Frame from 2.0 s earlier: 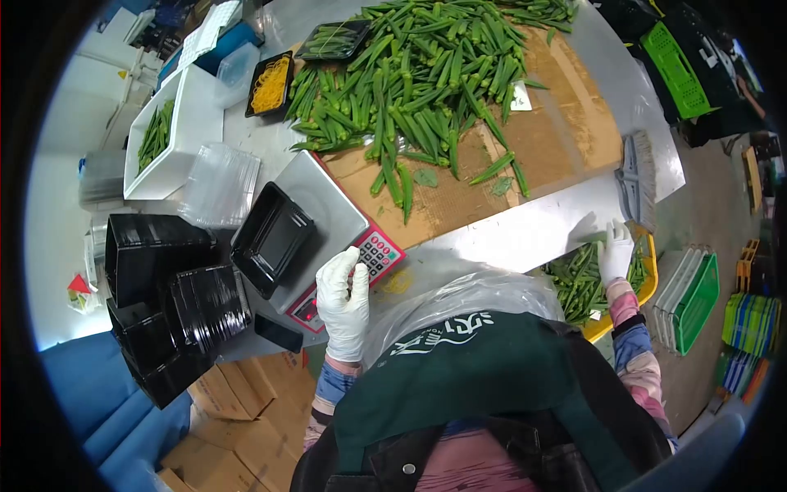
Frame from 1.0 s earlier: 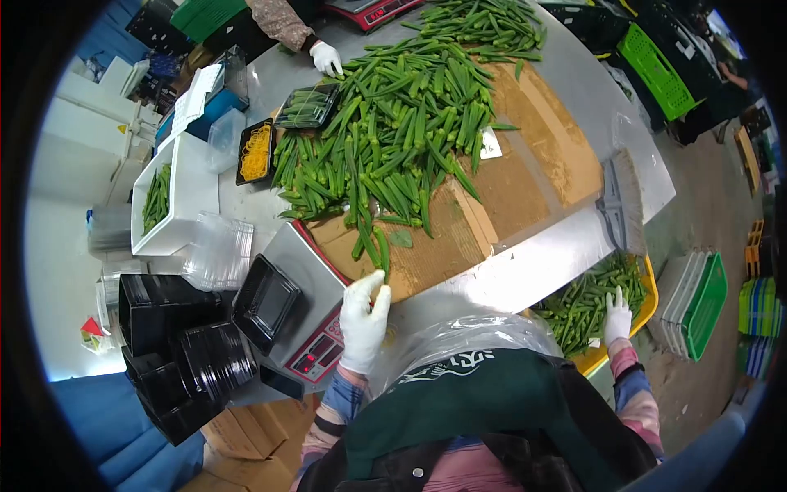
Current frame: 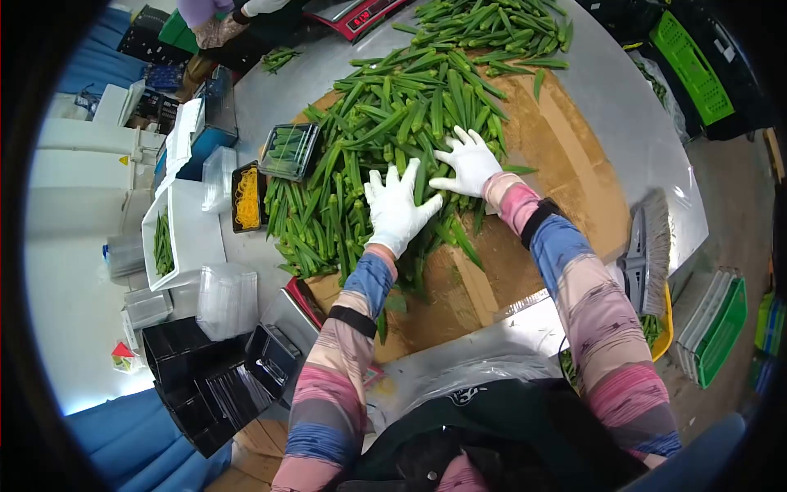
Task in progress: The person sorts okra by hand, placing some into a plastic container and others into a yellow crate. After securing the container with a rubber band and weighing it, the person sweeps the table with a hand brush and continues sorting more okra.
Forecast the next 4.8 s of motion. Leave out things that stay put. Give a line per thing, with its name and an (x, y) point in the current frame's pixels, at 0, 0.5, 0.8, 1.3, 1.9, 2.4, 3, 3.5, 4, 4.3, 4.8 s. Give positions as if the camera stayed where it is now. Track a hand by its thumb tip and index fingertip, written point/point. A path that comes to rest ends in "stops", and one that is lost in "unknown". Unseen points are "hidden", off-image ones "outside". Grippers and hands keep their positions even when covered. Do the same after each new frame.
bunch of okra pods: hidden hidden hidden hidden hidden hidden hidden hidden hidden (462, 367) (446, 365)
loose heap of okra: (433, 178) (501, 273) (504, 294) (495, 300) hidden hidden hidden hidden hidden hidden hidden
green okra pod: hidden hidden hidden hidden (513, 330) (467, 355) (458, 357) (430, 357) (454, 371) hidden hidden
green okra pod: hidden hidden hidden (527, 305) (527, 305) (527, 305) (527, 305) (526, 300) (530, 354) (463, 372) hidden
green okra pod: hidden hidden (548, 264) (574, 260) stops
left hand: (439, 203)/(415, 161) (490, 307)/(501, 264) (473, 348)/(495, 317) (449, 367)/(445, 337) (470, 370)/(475, 352) (465, 370)/(478, 350) (463, 373)/(471, 344) (440, 360)/(439, 340) (470, 368)/(473, 357) (477, 375)/(480, 357) (465, 366)/(469, 348)
right hand: (435, 186)/(439, 154) (520, 283)/(518, 248) (537, 312)/(544, 276) (538, 274)/(537, 256) (532, 341)/(517, 338) (492, 374)/(479, 368) (486, 376)/(485, 373) (522, 299)/(529, 302) (534, 344)/(525, 346) (505, 334)/(505, 325) (558, 316)/(544, 312)

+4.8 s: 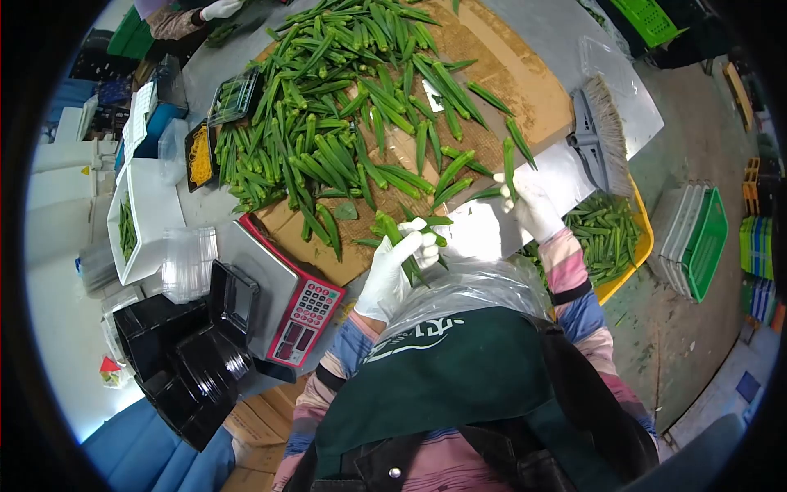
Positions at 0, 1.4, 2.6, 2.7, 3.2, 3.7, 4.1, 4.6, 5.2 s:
bunch of okra pods: (398, 244) (386, 241) (384, 240) (385, 240) (399, 231) (404, 222) (391, 227) (400, 224) (394, 211)
green okra pod: (454, 171) (454, 171) (478, 169) (478, 170) (450, 182) hidden hidden hidden hidden
long green okra pod: hidden hidden hidden hidden (458, 89) (458, 89) (458, 89) (458, 89) (494, 90)
left hand: (418, 236)/(422, 224) (403, 237)/(403, 223) (398, 232)/(398, 218) (401, 231)/(401, 218) (420, 222)/(423, 211) (423, 219)/(421, 203) (404, 224)/(403, 208) (414, 225)/(415, 208) (403, 212)/(405, 197)
right hand: (512, 180)/(496, 180) (470, 168)/(462, 153) (500, 192)/(484, 199) (499, 193)/(485, 203) (473, 208)/(477, 226) (512, 165)/(523, 154) (598, 201)/(597, 197) (477, 119)/(483, 104) (512, 119)/(490, 120)

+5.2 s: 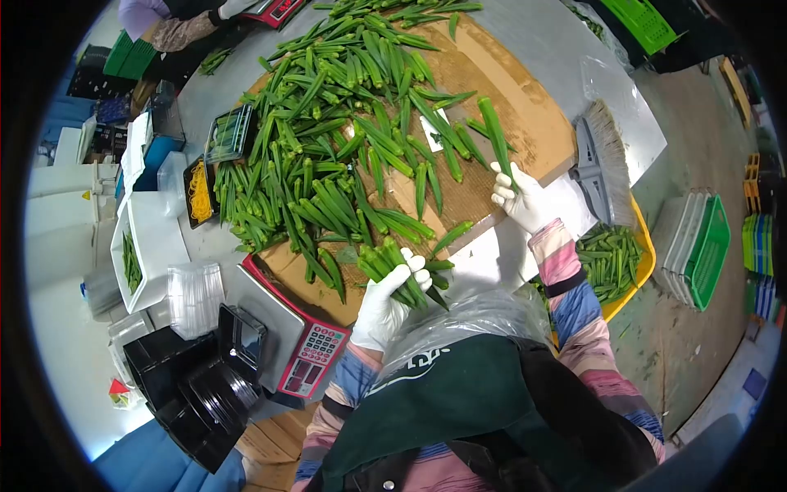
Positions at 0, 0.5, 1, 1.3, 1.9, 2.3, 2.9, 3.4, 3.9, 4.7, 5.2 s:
bunch of okra pods: (395, 268) (397, 270) (401, 257) (398, 259) (359, 259) (356, 260) (353, 273) (365, 282) (364, 262) (373, 270) (374, 271)
long green okra pod: (494, 135) (473, 177) (414, 254) hidden hidden hidden hidden hidden hidden hidden hidden
green okra pod: hidden hidden (434, 140) (434, 140) (448, 136) (472, 145) (540, 253) hidden hidden hidden hidden
green okra pod: hidden hidden hidden hidden hidden hidden (468, 145) (468, 145) (469, 162) (484, 195) (488, 255)
green okra pod: hidden hidden (452, 163) (452, 163) (452, 163) (452, 163) (452, 163) (452, 163) (463, 141) stops
left hand: (404, 270)/(405, 253) (407, 268)/(408, 248) (416, 263)/(415, 238) (410, 260)/(409, 240) (362, 259)/(373, 237) (352, 266)/(375, 232) (357, 282)/(374, 252) (365, 296)/(387, 253) (369, 271)/(380, 239) (376, 278)/(388, 247) (379, 276)/(388, 246)
right hand: (513, 163)/(491, 164) (494, 214)/(479, 213) (442, 275)/(447, 260) (436, 283)/(436, 272) (461, 164)/(463, 153) (488, 157)/(483, 159) (554, 231)/(548, 238) (479, 179)/(485, 172) (482, 181)/(469, 180) (508, 205)/(488, 212) (500, 255)/(494, 243)

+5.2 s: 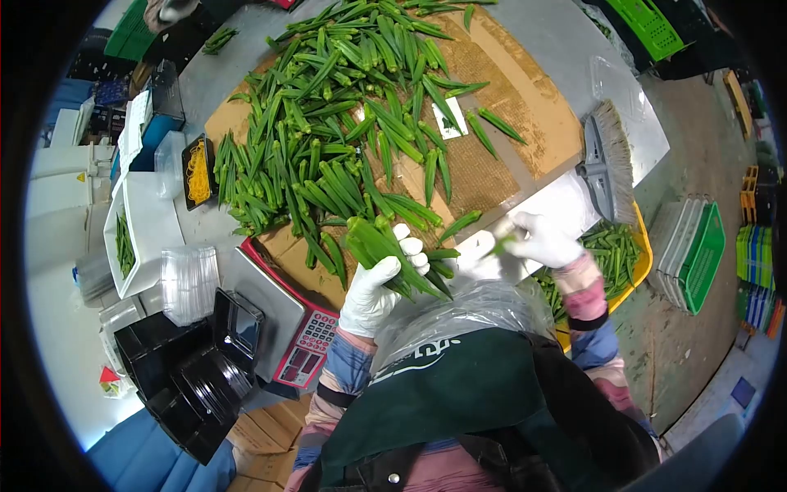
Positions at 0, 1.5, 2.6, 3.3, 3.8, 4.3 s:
bunch of okra pods: (386, 255) (350, 237) (339, 268) (328, 288) (337, 280) (382, 303)
green okra pod: (430, 176) (430, 176) (527, 255) hidden hidden hidden
green okra pod: (417, 209) (417, 209) (417, 209) (412, 206) (457, 219) (413, 292)
left hand: (393, 260)/(401, 230) (353, 236)/(361, 217) (340, 266)/(347, 244) (327, 286)/(332, 266) (340, 279)/(347, 258) (399, 324)/(406, 289)
right hand: (511, 244)/(505, 232) (567, 214)/(574, 203) (542, 245)/(547, 256) (427, 223)/(433, 218) (480, 221)/(471, 229) (417, 271)/(418, 276)

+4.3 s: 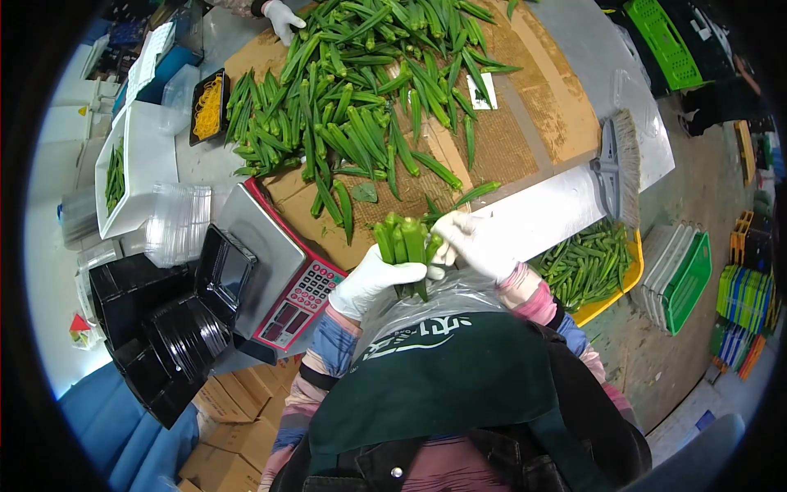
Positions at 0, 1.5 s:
bunch of okra pods: (405, 250) (368, 227)
green okra pod: (477, 193) (386, 204)
left hand: (422, 272)/(430, 240) (378, 227)/(382, 205)
right hand: (441, 224)/(439, 231) (448, 218)/(445, 208)

